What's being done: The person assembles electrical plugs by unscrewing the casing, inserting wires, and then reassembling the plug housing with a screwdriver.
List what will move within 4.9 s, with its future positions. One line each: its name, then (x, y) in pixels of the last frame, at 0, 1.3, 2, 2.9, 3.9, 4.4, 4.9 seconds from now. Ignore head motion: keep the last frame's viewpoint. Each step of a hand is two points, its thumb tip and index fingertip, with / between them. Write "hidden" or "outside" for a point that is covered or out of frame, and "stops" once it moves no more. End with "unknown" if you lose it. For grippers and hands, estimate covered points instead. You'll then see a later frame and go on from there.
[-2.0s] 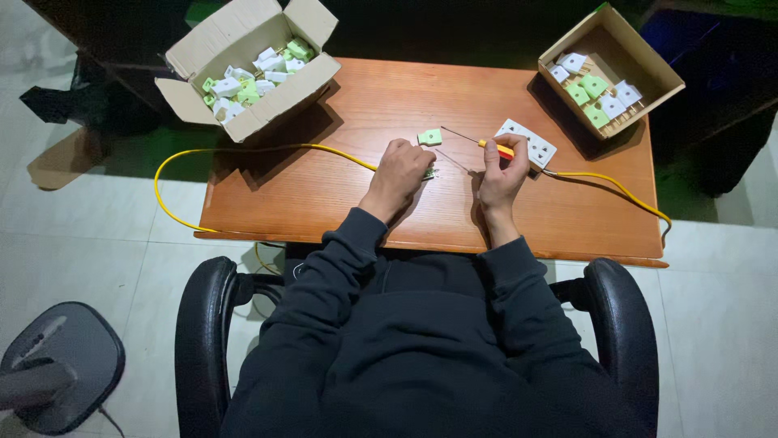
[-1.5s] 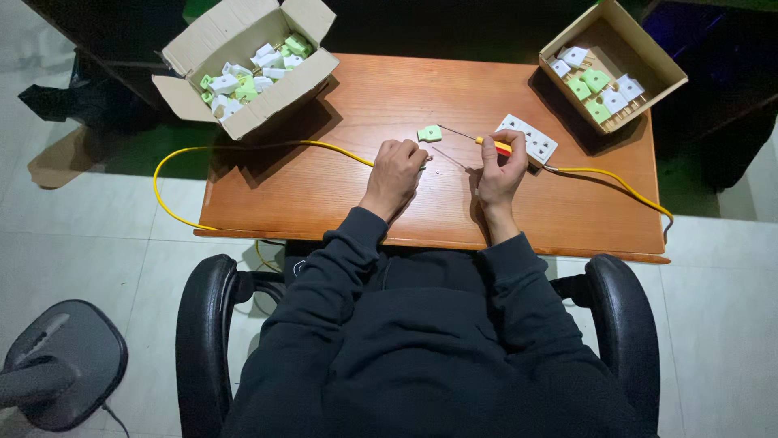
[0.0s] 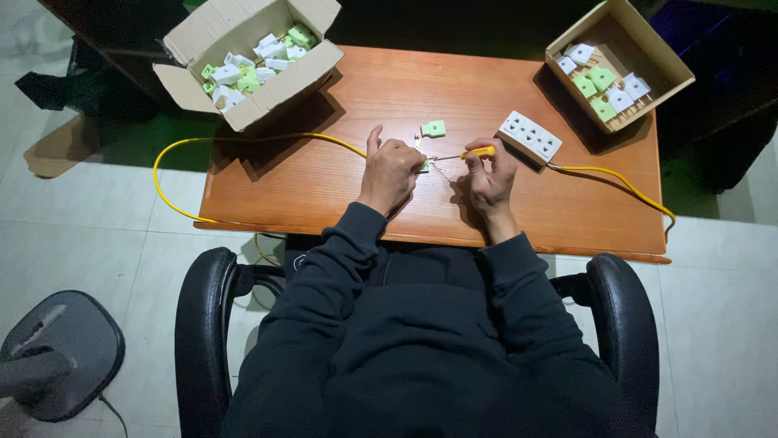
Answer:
yellow and red screwdriver: (466, 155) (492, 141) (473, 152) (467, 151) stops
left hand: (418, 163)/(423, 163) (416, 139)/(416, 135) (422, 155)/(428, 150) (422, 154)/(421, 142) (417, 157)/(416, 141) stops
right hand: (464, 152)/(466, 146) (501, 135)/(499, 132) (487, 149)/(486, 140) (479, 152)/(480, 142) (468, 143)/(479, 154) (464, 147)/(474, 146) (466, 148)/(473, 139)

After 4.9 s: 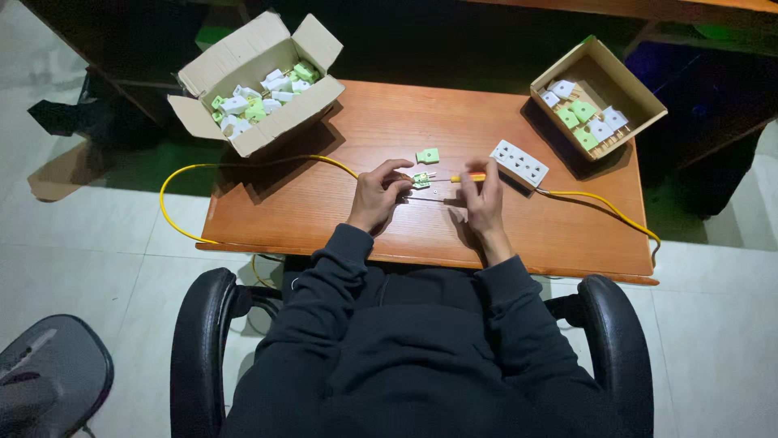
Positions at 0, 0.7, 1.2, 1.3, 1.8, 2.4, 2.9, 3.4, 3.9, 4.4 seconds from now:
yellow and red screwdriver: (456, 179) (455, 179) (455, 181) (454, 180) (453, 184) (454, 185) (461, 169) (451, 153) stops
left hand: (411, 185)/(414, 166) (411, 183)/(413, 164) (411, 183)/(413, 164) (411, 183)/(413, 164) (409, 180)/(411, 161) (410, 181)/(412, 164) (410, 178)/(419, 171) (412, 187)/(422, 153) (408, 181)/(420, 151) (415, 194)/(419, 165)
right hand: (460, 174)/(467, 166) (454, 175)/(466, 170) (451, 176)/(462, 178) (453, 175)/(467, 175) (452, 174)/(464, 189) (459, 172)/(465, 187) (460, 176)/(465, 165) (416, 187)/(416, 181) (432, 184)/(427, 181) (431, 183)/(434, 181)

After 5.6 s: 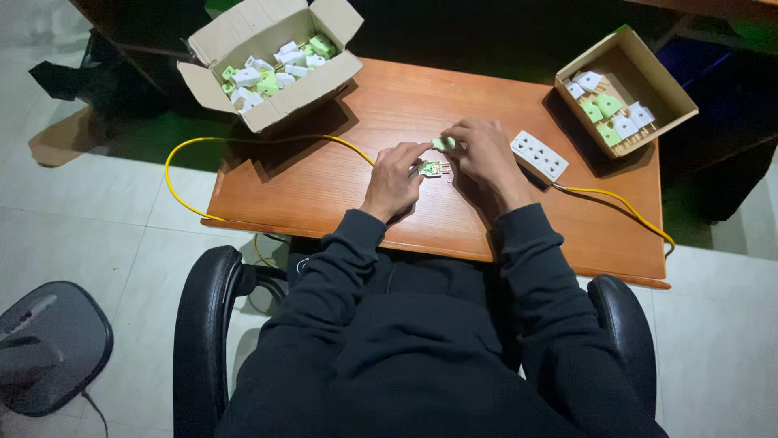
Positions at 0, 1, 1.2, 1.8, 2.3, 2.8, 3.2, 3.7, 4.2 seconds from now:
green plug base with prongs: (430, 169) (429, 169) (430, 171) (430, 173) (432, 171) (425, 165) (426, 151) (434, 155) (435, 157)
green plug cover: (444, 144) (431, 164) (430, 166) (432, 168) (432, 169) (425, 163) (425, 149) (434, 154) (435, 156)
left hand: (422, 179)/(432, 145) (421, 179)/(422, 137) (421, 179)/(424, 142) (422, 180)/(427, 150) (426, 176)/(427, 160) (430, 173)/(426, 160) (430, 161)/(423, 148) (436, 163)/(437, 153) (438, 167)/(437, 150)
right hand: (451, 152)/(443, 139) (446, 176)/(436, 161) (444, 179)/(439, 165) (444, 182)/(435, 168) (437, 181)/(438, 166) (436, 163)/(431, 136) (451, 187)/(448, 178) (447, 176)/(450, 172) (441, 156)/(438, 154)

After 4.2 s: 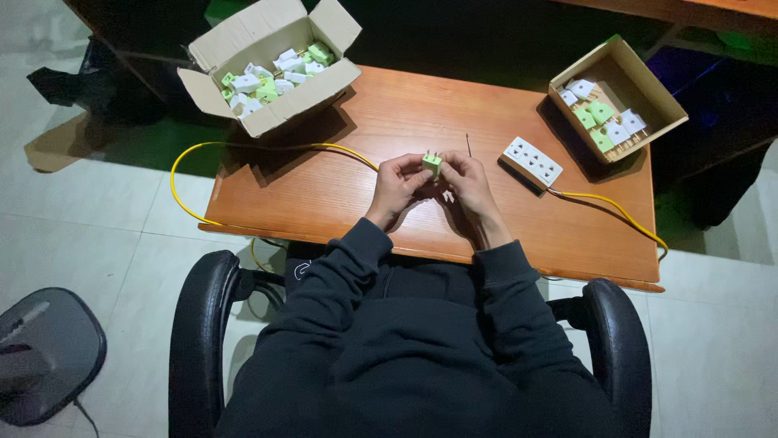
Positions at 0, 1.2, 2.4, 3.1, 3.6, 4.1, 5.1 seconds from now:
yellow and red screwdriver: (469, 151) (472, 171) (463, 185) stops
right hand: (438, 163)/(435, 161) (486, 179)/(480, 168) (454, 185)/(478, 184) (466, 182)/(471, 171) (462, 183)/(470, 177) (460, 180)/(483, 176) (462, 179)/(480, 178)

